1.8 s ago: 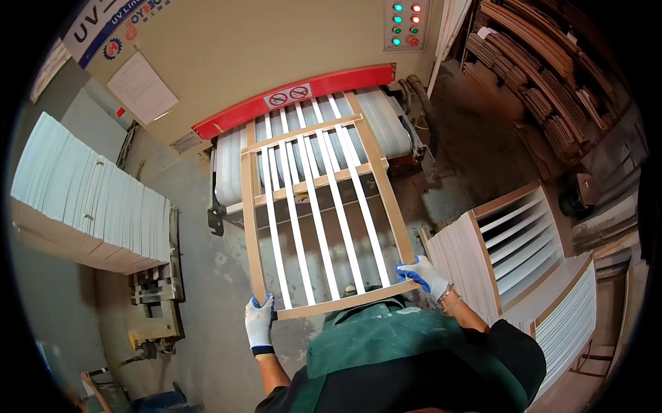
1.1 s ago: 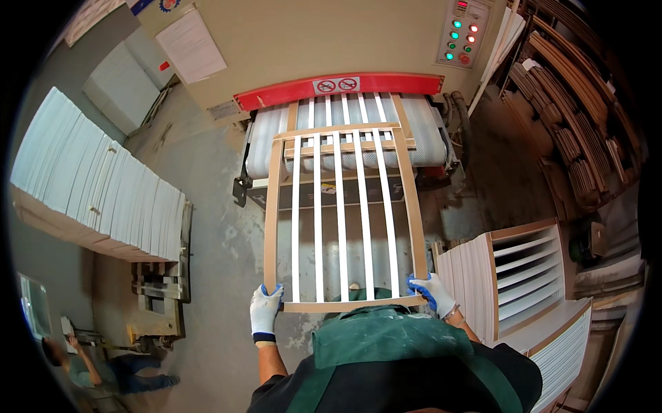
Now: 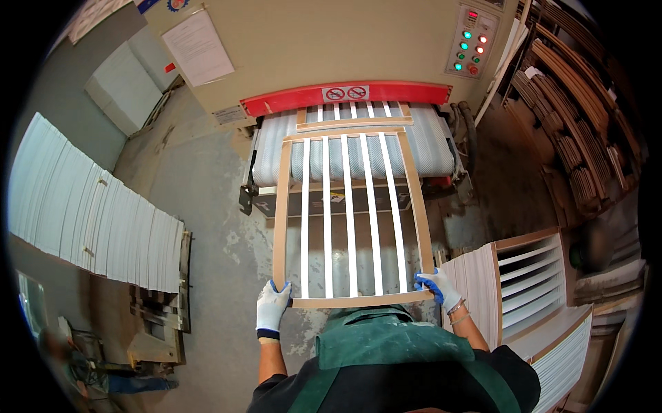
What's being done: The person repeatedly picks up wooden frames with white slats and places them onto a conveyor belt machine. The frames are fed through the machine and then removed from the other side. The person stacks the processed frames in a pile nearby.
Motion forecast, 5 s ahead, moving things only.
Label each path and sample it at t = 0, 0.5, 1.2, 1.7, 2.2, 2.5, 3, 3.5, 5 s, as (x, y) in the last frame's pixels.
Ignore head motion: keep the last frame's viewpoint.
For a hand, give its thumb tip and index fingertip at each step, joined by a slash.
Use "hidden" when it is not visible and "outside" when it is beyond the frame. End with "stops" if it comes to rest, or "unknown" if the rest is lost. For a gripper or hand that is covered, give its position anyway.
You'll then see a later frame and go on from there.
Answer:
wooden frame with white slats: (350, 212) (354, 195) (371, 185) (360, 159) (411, 137) (411, 137) (411, 137) (411, 137) hidden
wooden frame with white slats: (531, 287) (531, 287) (531, 287) (566, 269) (562, 275) (562, 275) (552, 271) (540, 264) (393, 183)
left hand: (290, 286)/(278, 288) (293, 271)/(285, 265) (305, 241)/(300, 249) (293, 209)/(286, 209) (450, 261)/(450, 239) (479, 267)/(478, 249) (500, 249)/(492, 238) (483, 249)/(477, 248) (332, 254)/(329, 258)
right hand: (418, 274)/(418, 276) (428, 252)/(424, 252) (488, 299)/(485, 304) (519, 320)/(523, 318) (514, 319)/(514, 318) (514, 316)/(513, 316) (507, 314)/(507, 315) (498, 318)/(500, 318) (456, 231)/(463, 229)

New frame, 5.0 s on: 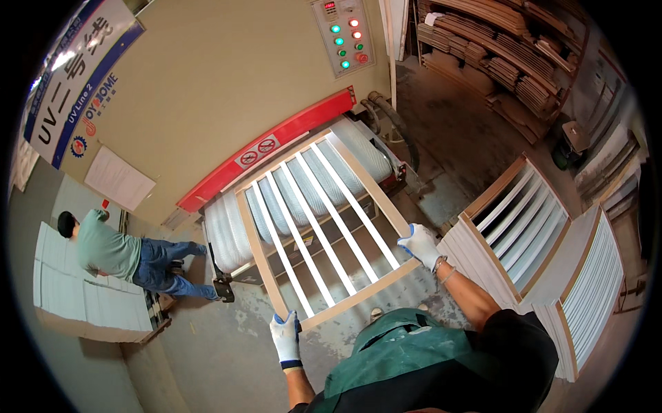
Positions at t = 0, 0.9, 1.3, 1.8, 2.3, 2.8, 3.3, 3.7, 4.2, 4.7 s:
wooden frame with white slats: (319, 225) (282, 181) (282, 181) (282, 181) (282, 181) (282, 181) (282, 181) (282, 181) hidden hidden
wooden frame with white slats: (517, 225) (511, 220) (506, 223) (482, 241) (482, 244) (383, 216) (318, 258) (314, 246) (310, 228) (280, 220)
left hand: (293, 312)/(293, 315) (247, 297)/(258, 300) (402, 266)/(398, 268) (430, 226)/(417, 219) (424, 247)/(413, 237) (328, 307)/(316, 305) (296, 352)/(291, 357) (284, 335)/(277, 340) (282, 317)/(272, 319) (255, 291)/(253, 299)
right hand: (399, 241)/(408, 234) (475, 269)/(493, 262) (484, 270)/(487, 268) (440, 293)/(447, 284) (482, 316)/(481, 318) (459, 263)/(461, 255) (396, 270)/(397, 265) (384, 256)/(385, 253) (372, 234)/(372, 235) (445, 260)/(454, 256)

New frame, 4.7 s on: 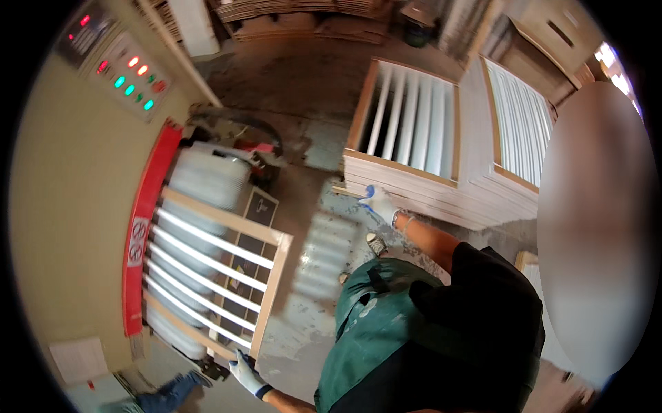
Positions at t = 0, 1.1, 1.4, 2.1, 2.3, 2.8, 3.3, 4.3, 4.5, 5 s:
wooden frame with white slats: (207, 274) (164, 246) (164, 246) (164, 246) (164, 246) (164, 246) (164, 246) hidden hidden hidden
wooden frame with white slats: hidden (436, 88) (427, 81) (385, 98) (381, 128) (246, 271) (201, 369) (150, 398) stops
wooden frame with white slats: (409, 119) (387, 136) (381, 139) (378, 152) (370, 168) (274, 214) (241, 264) (221, 254) (222, 255) (238, 265)
left hand: (236, 350)/(241, 357) (342, 170)/(332, 173) (340, 182)/(335, 184) (330, 174)/(315, 176) (322, 210)/(309, 211) (302, 322)/(296, 323) (281, 355)/(285, 356) (231, 346)/(226, 342) (240, 346)/(247, 350) (273, 359)/(280, 363)
right hand: (360, 200)/(366, 190) (404, 191)/(403, 182) (406, 181)/(412, 166) (428, 187)/(427, 185) (427, 202)/(429, 203) (367, 192)/(362, 181) (300, 227)/(301, 215) (288, 222)/(289, 224) (289, 224)/(290, 226) (314, 241)/(315, 240)

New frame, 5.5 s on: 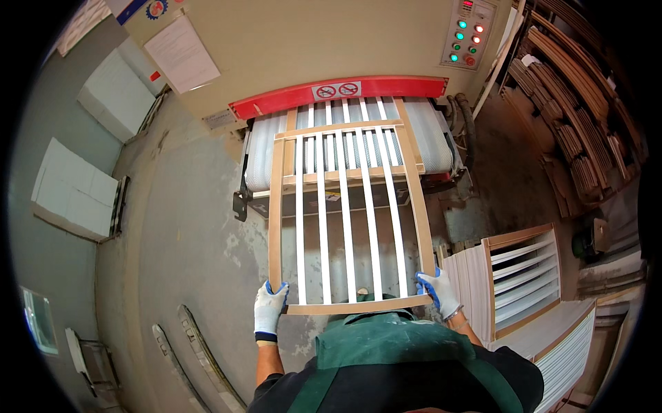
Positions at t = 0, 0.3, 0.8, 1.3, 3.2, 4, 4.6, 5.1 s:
wooden frame with white slats: (346, 214) (346, 218) (344, 219) (345, 219) (339, 157) hidden hidden (341, 132)
wooden frame with white slats: hidden hidden hidden hidden hidden (483, 282) (490, 277) (475, 244)
wooden frame with white slats: (523, 279) (523, 279) (523, 279) (523, 279) (514, 274) (478, 281) (479, 273) (457, 233)
left hand: (284, 285)/(278, 290) (287, 290)/(281, 296) (285, 292)/(281, 299) (287, 291)/(281, 298) (325, 211)/(313, 203) (443, 244)/(437, 238) (445, 251)/(440, 248) (390, 292)/(377, 286)
right hand: (419, 275)/(420, 275) (418, 280)/(419, 280) (414, 284)/(415, 283) (413, 283)/(415, 283) (486, 313)/(490, 313) (430, 319)/(436, 320) (454, 338)/(449, 344) (486, 324)/(489, 322)

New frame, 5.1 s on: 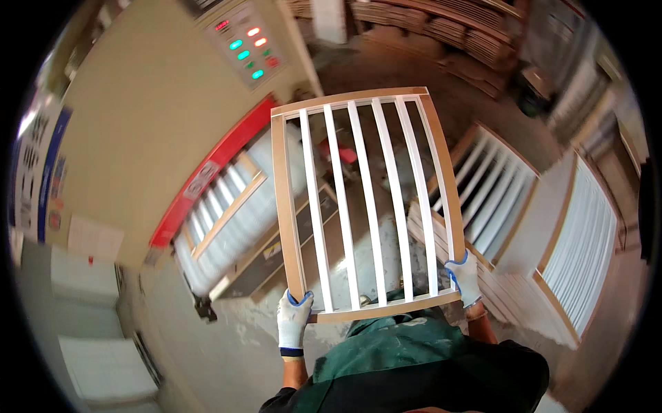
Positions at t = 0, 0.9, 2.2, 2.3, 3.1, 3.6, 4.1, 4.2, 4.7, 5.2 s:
wooden frame with white slats: (367, 206) (296, 249) (277, 207) stops
wooden frame with white slats: (367, 202) (263, 265) (281, 257) (284, 265) (290, 261) (294, 264) (298, 268) (298, 268) (303, 266) (301, 259)
left hand: (310, 296)/(301, 295) (269, 344)/(269, 349) (259, 323)/(269, 325) (261, 326)/(266, 326) (288, 345)/(286, 349) (291, 345)/(285, 352) (296, 349)/(292, 355) (297, 350)/(293, 356) (298, 348)/(295, 356) (291, 341)/(285, 346)
right hand: (447, 264)/(451, 259) (362, 257)/(360, 251) (379, 241)/(386, 243) (376, 240)/(386, 243) (380, 260)/(383, 261) (379, 270)/(381, 269) (381, 278)/(384, 278) (381, 278)/(385, 278) (383, 278)/(386, 278) (378, 264)/(381, 264)

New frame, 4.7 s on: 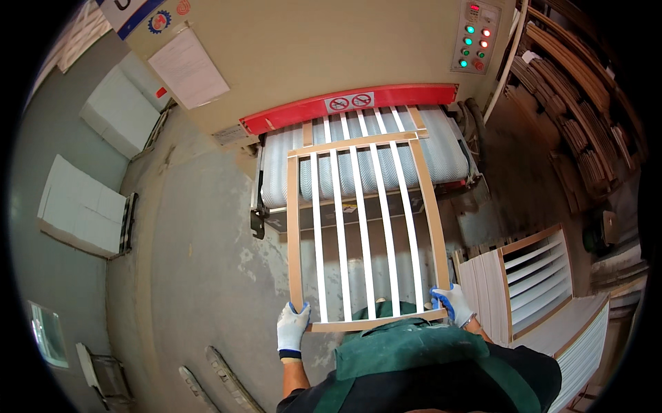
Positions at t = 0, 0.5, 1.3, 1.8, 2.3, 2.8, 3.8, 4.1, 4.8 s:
wooden frame with white slats: (364, 229) (366, 222) (351, 196) (337, 166) (353, 134) stops
wooden frame with white slats: (536, 281) (536, 281) (536, 281) (536, 281) (532, 275) (507, 287) (493, 241) (436, 215) (377, 205)
left hand: (308, 305)/(298, 310) (310, 295)/(296, 296) (300, 253)/(295, 257) (293, 220)/(292, 222) (441, 242)/(436, 228) (458, 263)/(451, 253) (425, 269)/(415, 259) (368, 290)/(360, 289) (324, 279)/(321, 286)
right hand: (433, 289)/(435, 290) (440, 275)/(440, 275) (454, 261)/(447, 259) (491, 317)/(503, 318) (500, 315)/(501, 315) (457, 324)/(464, 326) (499, 326)/(501, 326) (492, 287)/(498, 279) (448, 247)/(455, 245)

